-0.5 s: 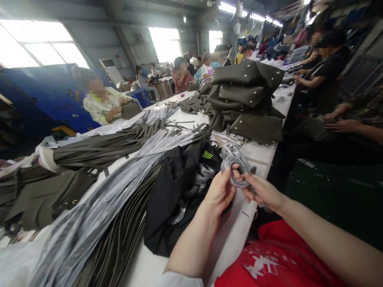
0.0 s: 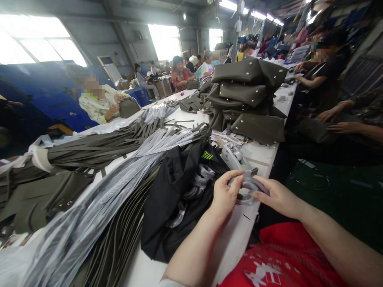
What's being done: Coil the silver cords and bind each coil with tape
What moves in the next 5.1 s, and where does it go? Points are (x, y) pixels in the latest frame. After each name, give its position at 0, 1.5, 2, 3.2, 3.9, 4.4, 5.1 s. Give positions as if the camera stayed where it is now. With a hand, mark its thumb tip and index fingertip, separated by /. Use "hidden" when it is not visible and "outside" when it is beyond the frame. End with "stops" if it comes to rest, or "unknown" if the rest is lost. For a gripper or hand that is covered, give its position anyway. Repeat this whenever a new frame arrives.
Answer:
silver plastic-wrapped cord coil: (247, 188) (236, 205) (228, 200) (251, 219) (244, 211) (249, 212) (246, 213)
white paper binding strip: hidden (248, 159) (242, 180) (254, 207) (241, 199) (245, 203) (244, 206)
left hand: (244, 177)/(246, 175) (231, 192)/(234, 193) (220, 182)/(222, 185) (255, 212)/(252, 213) (240, 200)/(239, 202) (248, 210)/(241, 200) (250, 213)/(243, 202)
right hand: (248, 193)/(245, 189) (254, 164)/(257, 164) (252, 178)/(254, 182) (239, 193)/(244, 207) (240, 195)/(237, 200) (243, 206)/(245, 209) (245, 205)/(251, 210)

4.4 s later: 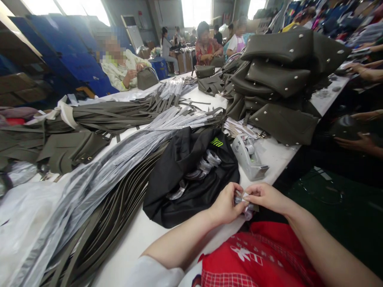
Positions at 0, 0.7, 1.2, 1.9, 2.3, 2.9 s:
silver plastic-wrapped cord coil: (247, 206) (244, 206) (237, 201) (243, 196) (241, 192) (239, 191)
white paper binding strip: (245, 197) (243, 199) (238, 194) (240, 195) (239, 191) (239, 189)
left hand: (247, 204)/(242, 194) (247, 207)/(243, 196) (246, 201)/(245, 196) (245, 193)/(247, 193) (243, 189)/(242, 187) (238, 189)/(241, 185)
right hand: (243, 199)/(243, 203) (244, 199)/(249, 205) (244, 203)/(235, 193) (262, 162)/(261, 167) (266, 175)/(270, 181) (242, 192)/(247, 200)

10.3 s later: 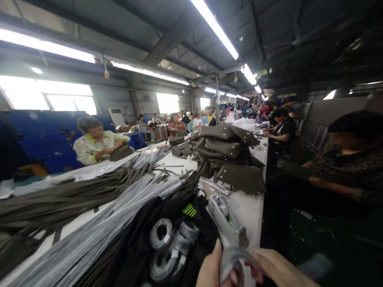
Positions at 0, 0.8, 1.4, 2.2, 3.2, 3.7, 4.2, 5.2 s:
silver plastic-wrapped cord coil: (238, 267) (236, 259) (224, 238) (246, 277) hidden hidden hidden (224, 268)
left hand: (216, 235)/(229, 271) (220, 237)/(237, 278) (222, 243)/(230, 237) (222, 242)/(226, 235) outside unknown
right hand: (253, 249)/(249, 264) (254, 248)/(261, 265) (229, 266)/(236, 285) (249, 260)/(245, 261) (233, 201)/(236, 206) (211, 192)/(213, 191) (234, 202)/(238, 203) (258, 200)/(257, 202)

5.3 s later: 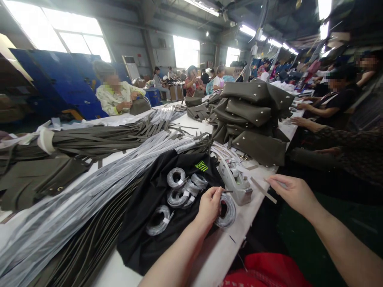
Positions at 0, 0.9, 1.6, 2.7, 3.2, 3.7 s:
silver plastic-wrapped cord coil: (224, 210) (215, 200) (213, 199) (215, 200) (216, 201) (219, 206)
white paper binding strip: (263, 190) (235, 212) (232, 207) (236, 211) (235, 209) (238, 214)
left hand: (223, 187)/(225, 193) (211, 180)/(212, 183) (212, 181)/(208, 183) (212, 179)/(213, 183) (213, 180)/(215, 184) (220, 189)/(222, 190)
right hand: (268, 180)/(264, 182) (245, 218)/(239, 211) (238, 217)/(237, 215) (243, 218)/(241, 220) (245, 211)/(243, 215) (241, 216)/(247, 224)

